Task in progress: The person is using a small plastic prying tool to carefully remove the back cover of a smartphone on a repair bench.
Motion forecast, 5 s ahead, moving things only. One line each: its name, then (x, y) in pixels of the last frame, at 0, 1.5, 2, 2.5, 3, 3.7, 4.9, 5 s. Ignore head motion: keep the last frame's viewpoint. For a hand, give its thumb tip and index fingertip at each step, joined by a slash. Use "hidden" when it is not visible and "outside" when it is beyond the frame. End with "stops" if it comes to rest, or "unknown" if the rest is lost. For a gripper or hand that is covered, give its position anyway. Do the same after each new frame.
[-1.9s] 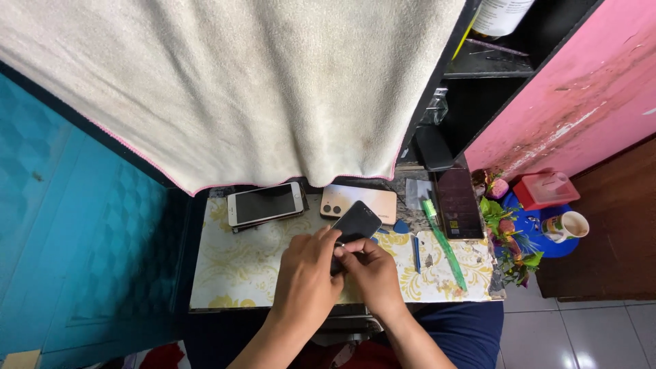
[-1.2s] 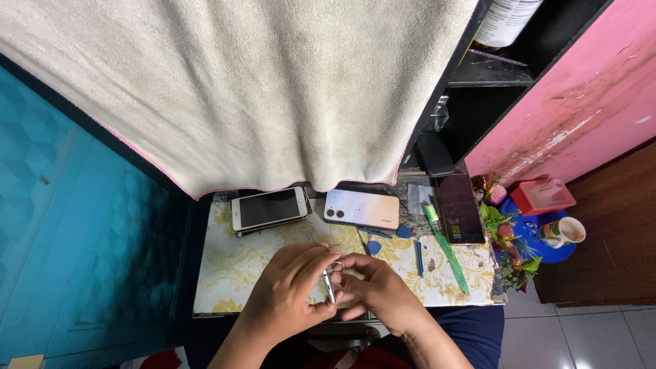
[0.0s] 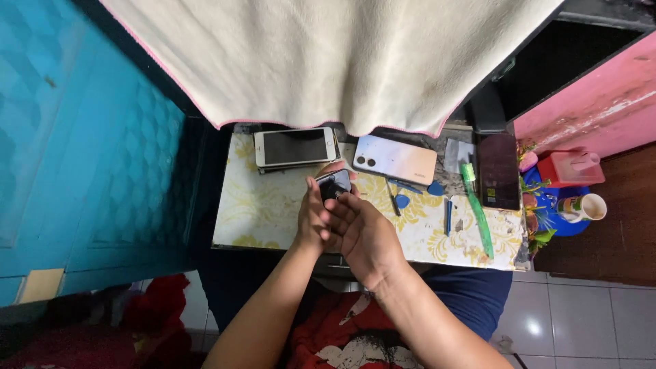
black-screen smartphone: (333, 189) (334, 197) (333, 201) (327, 214) (330, 207) (344, 205) (339, 215) (337, 220)
clear suction cup with metal ring: hidden (338, 200) (339, 208) (338, 217) (346, 220) (358, 226) (355, 230) (353, 233)
left hand: (310, 175)/(341, 162) (305, 187)/(343, 168) (306, 204)/(344, 181) (319, 238)/(321, 192) (343, 262)/(346, 256) (352, 233)/(337, 181) (349, 241)/(338, 188) (350, 245)/(333, 193)
right hand: (350, 196)/(340, 198) (355, 216)/(350, 215) (356, 222)/(354, 228) (363, 205)/(349, 230) (353, 216)/(336, 227) (342, 257)/(367, 237) (353, 249)/(366, 235) (366, 231)/(364, 237)

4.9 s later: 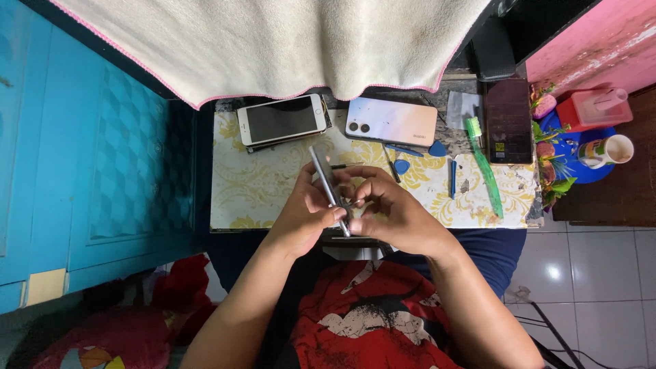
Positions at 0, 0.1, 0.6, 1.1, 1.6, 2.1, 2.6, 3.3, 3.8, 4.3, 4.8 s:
black-screen smartphone: (329, 191) (327, 196) (327, 203) (321, 195) (322, 202) (327, 202) (324, 197) (337, 192) (344, 186) (352, 188) (368, 208)
blue plastic prying pick: (401, 166) (401, 166) (401, 166) (401, 166) (401, 166) (401, 166) (401, 166) (401, 166) (401, 166) (401, 166) (382, 172)
clear suction cup with metal ring: (345, 205) (344, 208) (347, 216) (342, 214) (343, 217) (348, 218) (347, 214) (359, 196) (364, 201) (370, 202) (374, 205)
left hand: (343, 216)/(327, 160) (343, 220)/(323, 166) (344, 230)/(329, 178) (337, 214)/(316, 176) (339, 223)/(318, 182) (341, 223)/(329, 183) (336, 213)/(324, 181) (365, 213)/(329, 170) (363, 212)/(347, 157) (360, 209)/(339, 151) (409, 151)/(400, 161)
right hand: (344, 226)/(358, 209) (357, 205)/(356, 211) (357, 204)/(352, 201) (364, 218)/(360, 205) (347, 224)/(349, 222) (361, 205)/(361, 212) (357, 216)/(359, 209) (383, 211)/(359, 184) (365, 229)/(366, 190) (370, 235)/(371, 195) (372, 234)/(374, 195)

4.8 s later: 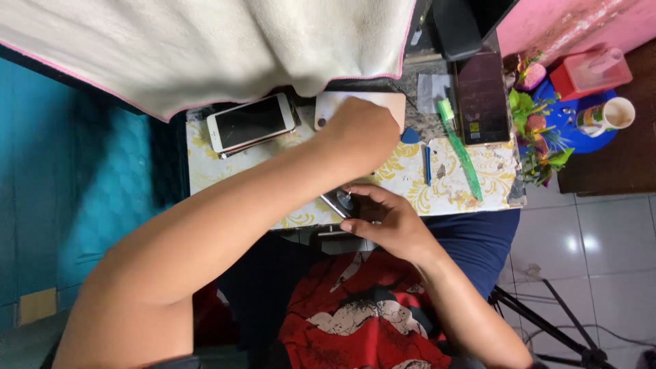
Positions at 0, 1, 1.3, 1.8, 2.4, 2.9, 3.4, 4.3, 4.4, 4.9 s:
black-screen smartphone: (339, 201) (326, 155) (324, 157) (323, 158) (322, 158) (328, 154) stops
blue plastic prying pick: (349, 164) (305, 183) (314, 177) (309, 174) (304, 168) (309, 163) (304, 162) (305, 159) (304, 158) (302, 154)
clear suction cup with metal ring: (345, 198) (341, 173) stops
left hand: (379, 138)/(373, 150) (301, 180)/(299, 182) (310, 177)/(303, 179) (303, 172)/(301, 174) (298, 164)/(295, 166) (302, 155)/(301, 162) (297, 156)/(295, 161) (298, 152)/(296, 158) (296, 152)/(295, 155) (295, 147)/(298, 155)
right hand: (344, 227)/(346, 188) (326, 200)/(342, 167) (325, 202)/(343, 170) (323, 203)/(343, 170) (325, 200)/(345, 169) stops

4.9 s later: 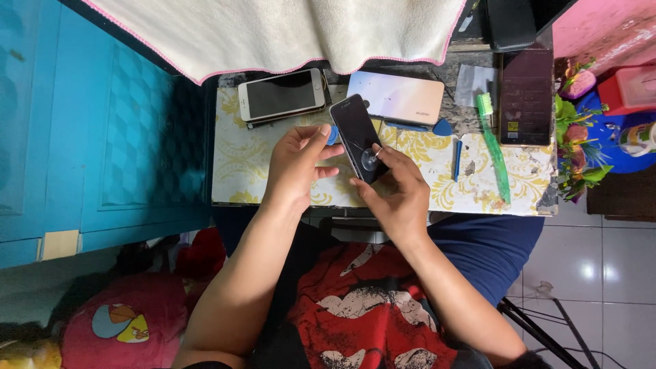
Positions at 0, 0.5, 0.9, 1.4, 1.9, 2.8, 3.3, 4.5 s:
black-screen smartphone: (359, 138) (360, 139) (359, 139) (359, 137) (363, 136) (358, 158) (364, 167) (355, 146)
blue plastic prying pick: (332, 133) (333, 133) (338, 136) (346, 139) (350, 138) (337, 155) hidden (326, 142)
clear suction cup with metal ring: (370, 158) (370, 158) (371, 157) (374, 157) (376, 156) (371, 168) (368, 174) (372, 158)
left hand: (327, 125)/(327, 134) (326, 123)/(327, 132) (333, 127)/(328, 133) (343, 131)/(337, 136) (348, 127)/(344, 133) (335, 159)/(328, 158) (344, 165)/(347, 163) (315, 143)/(317, 145)
right hand: (351, 182)/(377, 151) (350, 183)/(377, 153) (353, 182)/(377, 150) (359, 180)/(377, 147) (356, 182)/(376, 148) (389, 171)/(369, 169) (381, 175)/(369, 177) (376, 171)/(369, 158)

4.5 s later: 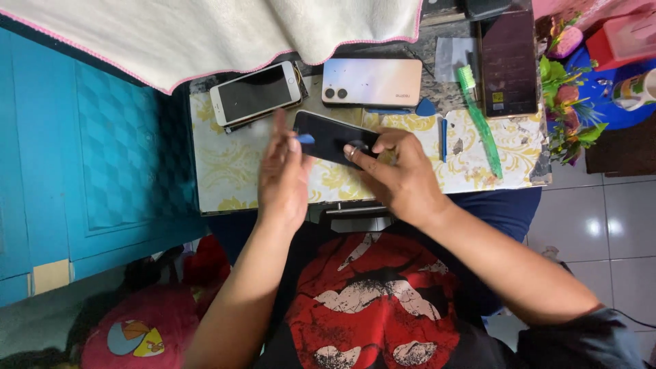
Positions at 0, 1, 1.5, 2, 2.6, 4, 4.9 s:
black-screen smartphone: (335, 139) (309, 146) (304, 149) (314, 147) (304, 150) (301, 153) (302, 159)
blue plastic prying pick: (305, 138) (354, 138) (345, 159) (353, 154) hidden (340, 157) (332, 155)
clear suction cup with metal ring: (355, 150) (330, 156) (324, 159) (333, 160) (318, 160) (320, 164) (324, 165)
left hand: (293, 141)/(296, 143) (324, 168)/(311, 139) (315, 169)/(299, 148) (331, 164)/(323, 157) (322, 167)/(290, 157) (322, 168)/(261, 142) (325, 171)/(259, 153)
right hand: (360, 162)/(351, 150) (359, 142)/(361, 133) (334, 164)/(338, 151) (340, 159)/(342, 152) (318, 173)/(312, 171) (347, 157)/(345, 157) (341, 159)/(335, 158)

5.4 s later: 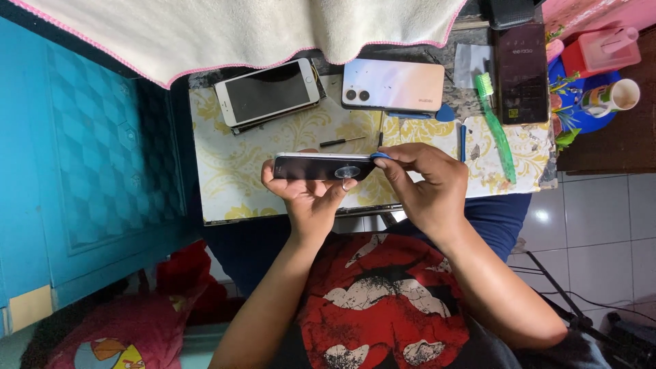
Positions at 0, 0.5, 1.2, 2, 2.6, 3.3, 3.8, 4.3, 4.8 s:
blue plastic prying pick: (378, 157) (374, 151) (364, 160) (361, 153) (361, 150) (393, 138) (393, 138) (391, 137) (356, 158)
left hand: (349, 188)/(284, 167) (348, 183)/(282, 159) (354, 181)/(291, 156) (360, 187)/(297, 162) (354, 183)/(292, 157) (344, 180)/(292, 167) (351, 179)/(291, 162) (355, 180)/(296, 163) (350, 178)/(290, 160)
right hand: (382, 158)/(386, 152) (380, 147)/(378, 139) (369, 160)/(367, 161) (367, 153)/(366, 147) (366, 154)/(364, 149) (389, 152)/(387, 153) (397, 151)/(400, 130) (391, 142)/(386, 136) (363, 159)/(360, 151)

